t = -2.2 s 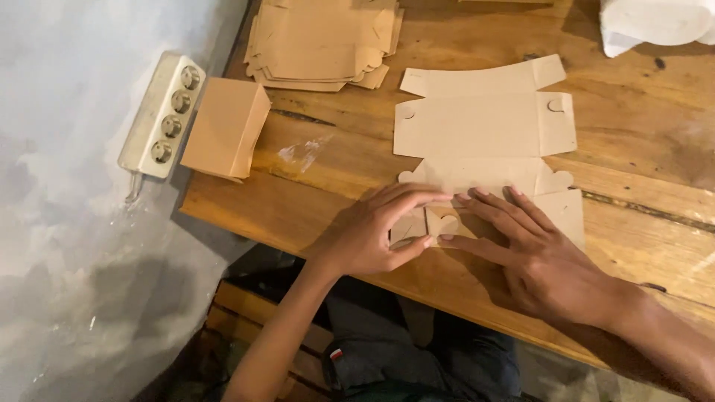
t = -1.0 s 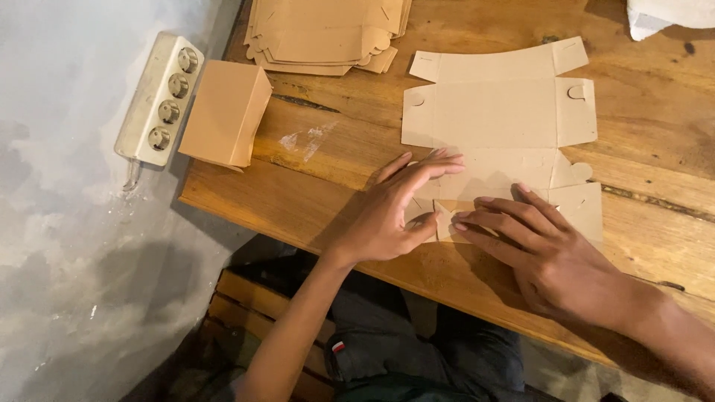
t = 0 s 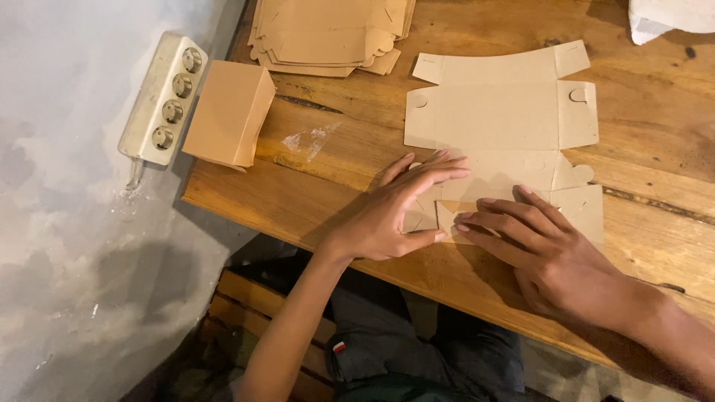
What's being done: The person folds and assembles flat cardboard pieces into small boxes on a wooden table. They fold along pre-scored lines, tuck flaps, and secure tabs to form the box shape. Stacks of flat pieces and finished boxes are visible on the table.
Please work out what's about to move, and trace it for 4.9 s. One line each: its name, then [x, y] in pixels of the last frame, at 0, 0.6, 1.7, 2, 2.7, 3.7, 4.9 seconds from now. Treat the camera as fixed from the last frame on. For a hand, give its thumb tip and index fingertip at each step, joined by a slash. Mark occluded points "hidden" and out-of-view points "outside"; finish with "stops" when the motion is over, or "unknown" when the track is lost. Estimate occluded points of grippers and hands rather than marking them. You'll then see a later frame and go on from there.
die-cut cardboard box blank: [502, 147] [503, 148] [503, 147] [504, 149] [518, 166] [597, 223] [575, 201]
left hand: [445, 236]/[466, 173] [442, 204]/[461, 171] [444, 233]/[467, 183] [447, 219]/[466, 181] [459, 268]/[471, 234] outside [541, 255]/[614, 176]
right hand: [524, 253]/[462, 231] [521, 253]/[464, 231] [522, 254]/[463, 232] [521, 256]/[465, 233] [594, 248]/[567, 223] outside outside

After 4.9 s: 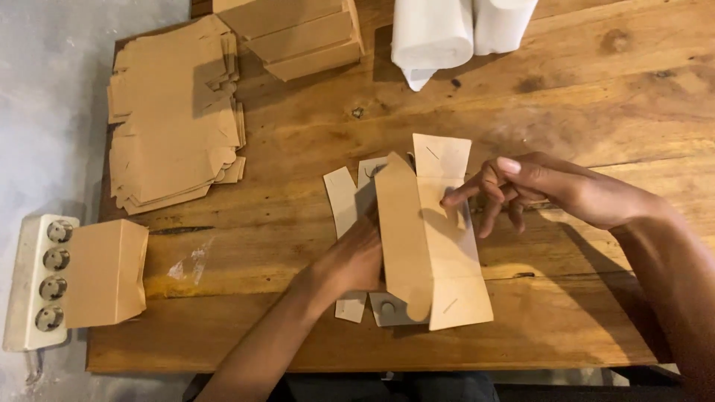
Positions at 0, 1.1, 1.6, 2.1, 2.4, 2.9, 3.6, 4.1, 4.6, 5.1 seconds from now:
left hand: [424, 283]/[438, 201] [440, 283]/[443, 188] [441, 283]/[443, 187] [442, 282]/[444, 187] [443, 282]/[443, 187] [443, 282]/[439, 180] stops
right hand: [498, 161]/[497, 213] [458, 182]/[469, 112] [458, 244]/[454, 122] [460, 276]/[446, 136] [459, 246]/[460, 118] [450, 189]/[475, 106] [456, 244]/[443, 141] [466, 277]/[440, 149] [459, 215]/[456, 127] [456, 193]/[464, 120]

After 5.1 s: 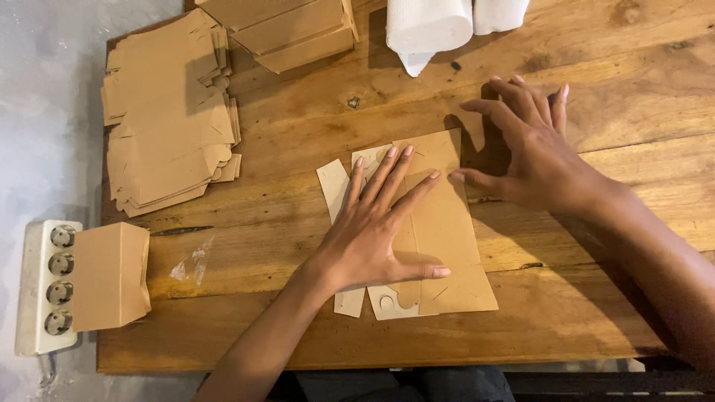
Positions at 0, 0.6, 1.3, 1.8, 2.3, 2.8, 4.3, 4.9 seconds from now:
die-cut cardboard box blank: [416, 229] [416, 229] [416, 229] [417, 233] [410, 234] [413, 242] [429, 214] [419, 214]
left hand: [445, 277]/[437, 169] [447, 276]/[439, 169] [443, 277]/[437, 172] [402, 236]/[378, 162] [385, 240]/[363, 168] [382, 215]/[377, 180] unknown
right hand: [456, 183]/[462, 105] [465, 245]/[442, 133] [459, 214]/[444, 141] [452, 171]/[458, 130] [467, 237]/[455, 139] [466, 278]/[432, 161] [510, 127]/[496, 122] [426, 205]/[416, 179]

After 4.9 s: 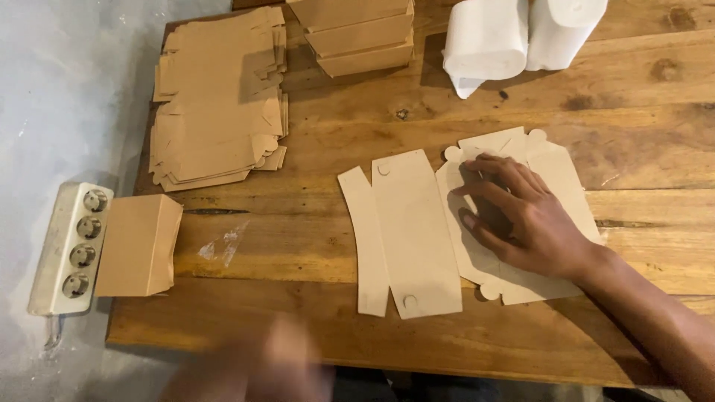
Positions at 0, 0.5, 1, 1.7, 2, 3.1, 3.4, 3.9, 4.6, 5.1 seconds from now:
die-cut cardboard box blank: [458, 229] [438, 240] [477, 243] [478, 238] stops
left hand: [337, 322]/[336, 259] [366, 250]/[341, 210] [386, 228]/[390, 181] [427, 199]/[420, 176] [425, 226]/[422, 177] [428, 259]/[429, 190] [432, 230]/[423, 181] [421, 185]/[411, 158] [425, 227]/[423, 177] [425, 260]/[427, 189]
right hand: [466, 221]/[459, 195] [465, 230]/[450, 210] [448, 255]/[431, 226] [475, 221]/[476, 169] [470, 227]/[472, 168] [478, 228]/[468, 160] stops

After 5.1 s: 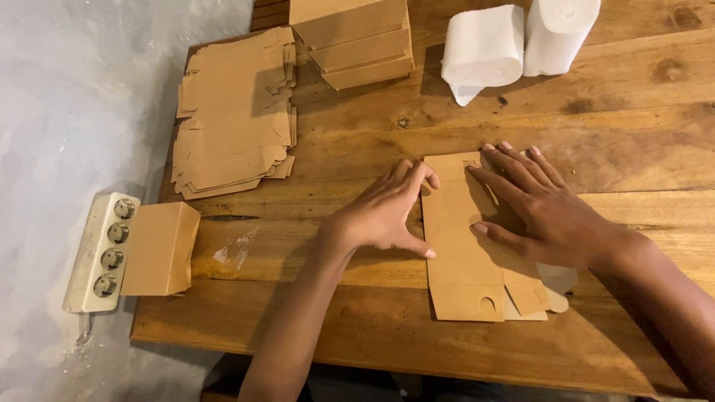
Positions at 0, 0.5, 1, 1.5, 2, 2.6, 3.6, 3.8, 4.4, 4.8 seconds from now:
die-cut cardboard box blank: [476, 238] [476, 238] [477, 237] [488, 238] [492, 241] [500, 243] [468, 250] [465, 248] [409, 206] [398, 206]
left hand: [429, 262]/[430, 192] [428, 274]/[433, 197] [432, 217]/[425, 175] [424, 207]/[423, 173] [437, 254]/[430, 207] [484, 246]/[480, 208] [476, 279]/[436, 230] [552, 348]/[533, 225] [462, 261]/[463, 231] [437, 219]/[439, 222]
right hand: [480, 230]/[468, 164] [480, 229]/[468, 165] [484, 229]/[484, 146] [510, 218]/[489, 152] [516, 218]/[489, 158] [543, 189]/[520, 130] [557, 186]/[519, 134] [553, 188]/[516, 139] [521, 214]/[489, 192] [513, 238]/[490, 217]

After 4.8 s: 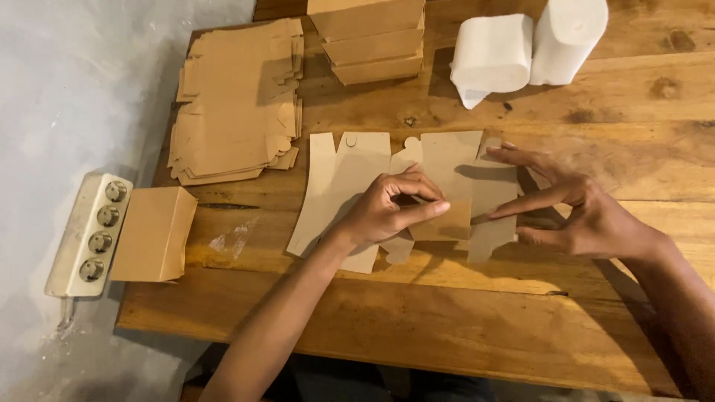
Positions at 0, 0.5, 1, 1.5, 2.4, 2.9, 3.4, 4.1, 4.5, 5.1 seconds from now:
die-cut cardboard box blank: [404, 199] [407, 197] [409, 199] [407, 197] [406, 198] [404, 197] [403, 196] [406, 200] [406, 216] [397, 246]
left hand: [444, 213]/[445, 216] [451, 216]/[450, 221] [453, 216]/[451, 219] [447, 206]/[448, 208] [460, 224]/[456, 230] [458, 228]/[459, 223] [460, 234]/[454, 229] [460, 234]/[454, 227] [455, 292]/[451, 284] [396, 359]/[379, 303]
right hand: [515, 236]/[494, 214] [480, 245]/[488, 231] [470, 237]/[481, 215] [487, 229]/[489, 230] [467, 238]/[479, 244] [469, 233]/[474, 237] [467, 240]/[457, 222] [471, 238]/[465, 233] [529, 183]/[495, 190] [507, 250]/[473, 206]

